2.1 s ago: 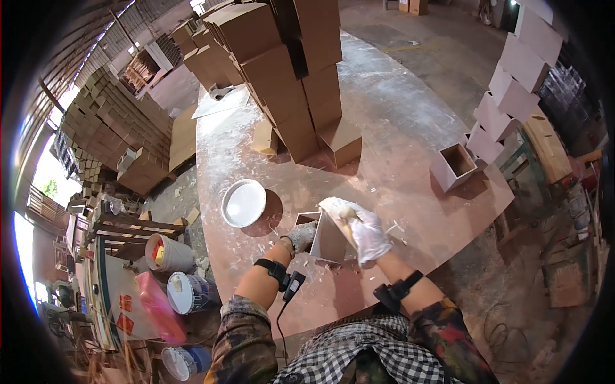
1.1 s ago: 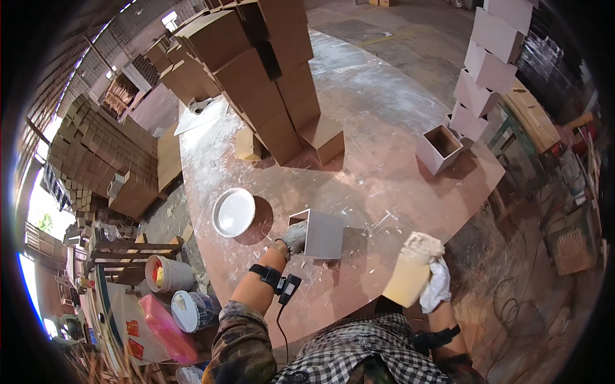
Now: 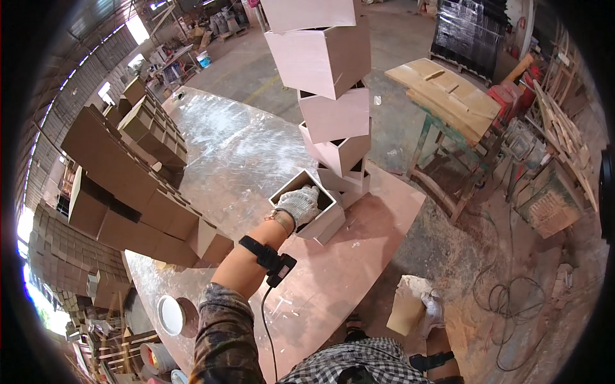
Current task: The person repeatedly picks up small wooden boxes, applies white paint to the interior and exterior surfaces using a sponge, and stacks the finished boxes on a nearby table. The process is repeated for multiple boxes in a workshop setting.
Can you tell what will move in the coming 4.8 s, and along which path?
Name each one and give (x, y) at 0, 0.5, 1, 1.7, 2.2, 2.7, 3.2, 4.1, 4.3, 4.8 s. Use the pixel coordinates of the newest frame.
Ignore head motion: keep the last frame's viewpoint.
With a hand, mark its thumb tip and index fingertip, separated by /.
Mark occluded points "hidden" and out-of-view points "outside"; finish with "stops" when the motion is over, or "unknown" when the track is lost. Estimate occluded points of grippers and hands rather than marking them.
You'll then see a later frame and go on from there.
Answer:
yellow paint sponge: (407, 305) (404, 302) (391, 296) (310, 304) (340, 312) (262, 313) (200, 347) (198, 345) (202, 355) (189, 338)
small brown wooden box: (210, 242) (210, 242) (210, 242) (210, 242) (210, 242) (215, 344) (203, 355) (199, 354) stops
left hand: (319, 208)/(313, 195) (317, 216)/(324, 200) (296, 213)/(294, 197) (231, 286)/(220, 276) (224, 247)/(225, 244) (203, 354)/(207, 349) (194, 363)/(200, 356) (192, 357)/(200, 351) stops
right hand: (424, 292)/(418, 287) (417, 290)/(413, 287) (405, 280)/(396, 273) (314, 291)/(305, 277) (344, 294)/(337, 281) (262, 312)/(251, 300) (209, 347)/(194, 347) (203, 347)/(193, 341) (204, 350)/(200, 355) (189, 338)/(190, 336)

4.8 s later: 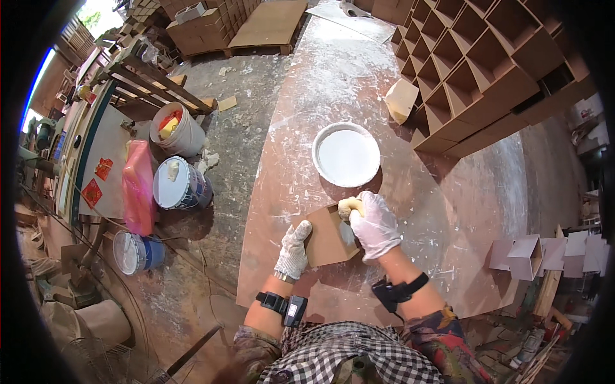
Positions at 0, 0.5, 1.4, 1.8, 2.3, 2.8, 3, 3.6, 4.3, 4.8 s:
yellow paint sponge: (351, 207) (355, 204) (356, 205) (343, 232) (339, 256) (334, 252) (344, 257) (376, 266) (339, 278) (345, 255)
small brown wooden box: (329, 234) (330, 233) (328, 235) (321, 237) (325, 236) (321, 235) (316, 243) (324, 247) (322, 247) (332, 258)
left hand: (308, 222)/(314, 217) (310, 220)/(316, 217) (304, 221)/(310, 218) (303, 220)/(311, 216) (296, 224)/(305, 221) (293, 248)/(304, 240) (298, 251)/(305, 238) (293, 237)/(298, 235) (294, 249)/(299, 238) (300, 247)/(316, 245)
right hand: (353, 209)/(353, 206) (352, 206)/(354, 206) (356, 212)/(354, 210) (334, 213)/(334, 212) (341, 259)/(335, 252) (340, 259)/(332, 251) (335, 248)/(329, 242) (352, 280)/(347, 276) (341, 283)/(341, 275) (347, 263)/(350, 246)

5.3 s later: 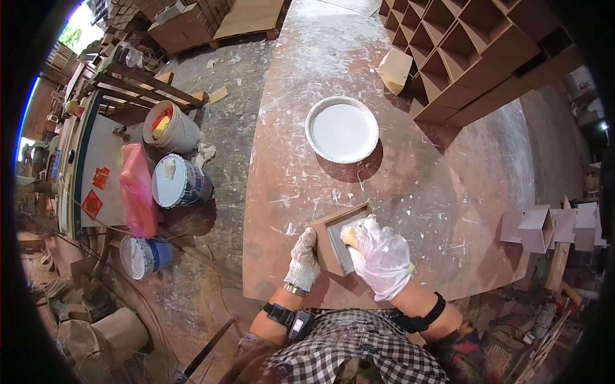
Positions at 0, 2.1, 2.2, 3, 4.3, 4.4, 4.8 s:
yellow paint sponge: (353, 237) (400, 250) (413, 249) (416, 258) (414, 235) (394, 220) (387, 229)
small brown wooden box: (338, 238) (348, 233) (347, 234) (351, 233) (352, 218) stops
left hand: (308, 230)/(319, 227) (319, 209)/(327, 211) (320, 207)/(329, 208) (332, 231)/(336, 221) (322, 206)/(327, 204) stops
right hand: (359, 248)/(356, 230) (365, 262)/(357, 258) (376, 257)/(372, 255) (382, 270)/(379, 269) (401, 218)/(393, 213) (386, 213)/(379, 210) (391, 231)/(392, 228)

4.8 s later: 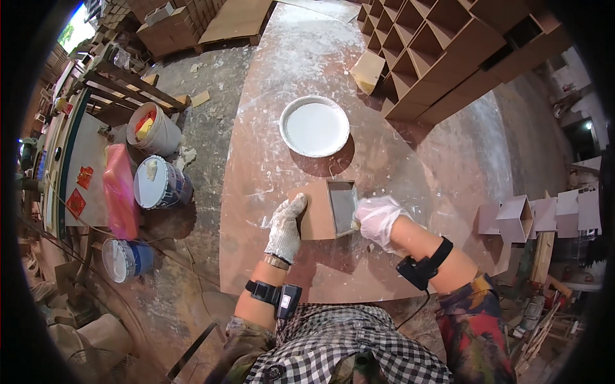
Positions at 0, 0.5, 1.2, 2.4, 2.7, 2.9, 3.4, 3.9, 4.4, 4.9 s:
yellow paint sponge: (361, 222) (388, 227) (356, 200) (381, 198) (379, 212) (352, 214) (357, 206) (390, 248) (387, 258) (386, 250)
small brown wooden box: (325, 209) (325, 209) (328, 223) (331, 220) (325, 221) (318, 224) (322, 224) (331, 223) stops
left hand: (299, 198)/(305, 197) (294, 196)/(301, 197) (297, 212)/(305, 207) (299, 214)/(307, 210) (303, 212)/(309, 208) (302, 212)/(312, 207) (306, 211)/(313, 208) (302, 214)/(308, 210) stops
right hand: (366, 223)/(367, 221) (381, 226)/(367, 213) (365, 208)/(355, 195) (377, 192)/(374, 191) (349, 197)/(351, 195) (328, 206)/(329, 186) (339, 196)/(340, 192) (355, 251)/(350, 231) (352, 264)/(349, 242) (357, 259)/(354, 239)

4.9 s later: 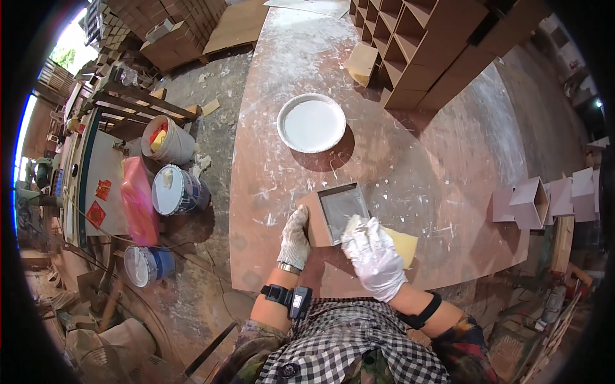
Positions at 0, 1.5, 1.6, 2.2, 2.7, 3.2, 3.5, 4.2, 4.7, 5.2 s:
yellow paint sponge: (386, 242) (377, 204) (377, 215) (387, 256) (408, 234) (395, 224) (381, 214) (348, 141) (358, 151) (342, 139)
small brown wooden box: (333, 215) (329, 216) (327, 216) (329, 217) (322, 215) (307, 204) (302, 216) (326, 204) (326, 202) (328, 198)
left hand: (301, 209)/(309, 206) (295, 210)/(306, 205) (294, 210)/(305, 205) (296, 211)/(305, 208) (281, 212)/(292, 207) (277, 197)/(288, 193) (294, 213)/(300, 214) (309, 222)/(307, 221) (328, 218)/(325, 206) (333, 211)/(329, 199)
right hand: (358, 252)/(352, 232) (372, 208)/(360, 193) (375, 222)/(365, 206) (357, 251)/(360, 226) (417, 211)/(412, 200) (422, 211)/(392, 192) (389, 198)/(383, 180) (328, 143)/(328, 137) (347, 154)/(344, 146) (347, 146)/(335, 140)

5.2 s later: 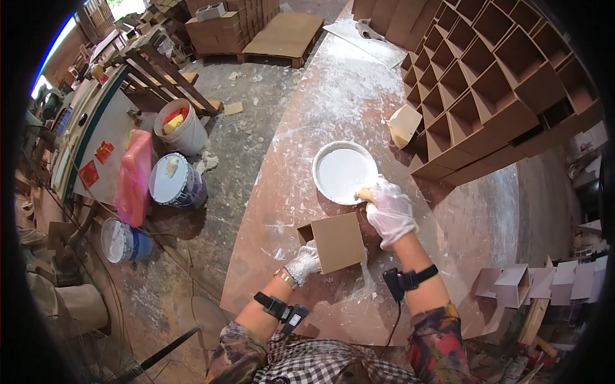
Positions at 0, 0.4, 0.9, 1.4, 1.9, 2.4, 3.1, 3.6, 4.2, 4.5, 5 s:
yellow paint sponge: (370, 197) (386, 224) (395, 254) (398, 245) (388, 264) (389, 275) (398, 289) (399, 244) (401, 229) (395, 266) (392, 245)
small brown wooden box: (333, 243) (337, 245) (359, 262) (365, 263) (359, 260) (364, 249) (362, 251) (354, 253) (359, 251) (355, 248) (351, 253)
left hand: (335, 257)/(334, 244) (343, 260)/(341, 245) (368, 279)/(372, 258) (375, 283)/(381, 259) (375, 284)/(379, 261) (371, 274)/(372, 254) (362, 270)/(367, 256) (360, 269)/(368, 255) (356, 267)/(363, 254) (361, 271)/(368, 255) (354, 262)/(358, 252)
right hand: (372, 205)/(363, 196) (386, 233)/(378, 218) (389, 254)/(395, 231) (398, 252)/(399, 231) (386, 270)/(383, 246) (388, 280)/(382, 261) (397, 290)/(392, 289) (390, 248)/(383, 238) (405, 241)/(400, 228) (392, 276)/(390, 266) (396, 251)/(388, 237)

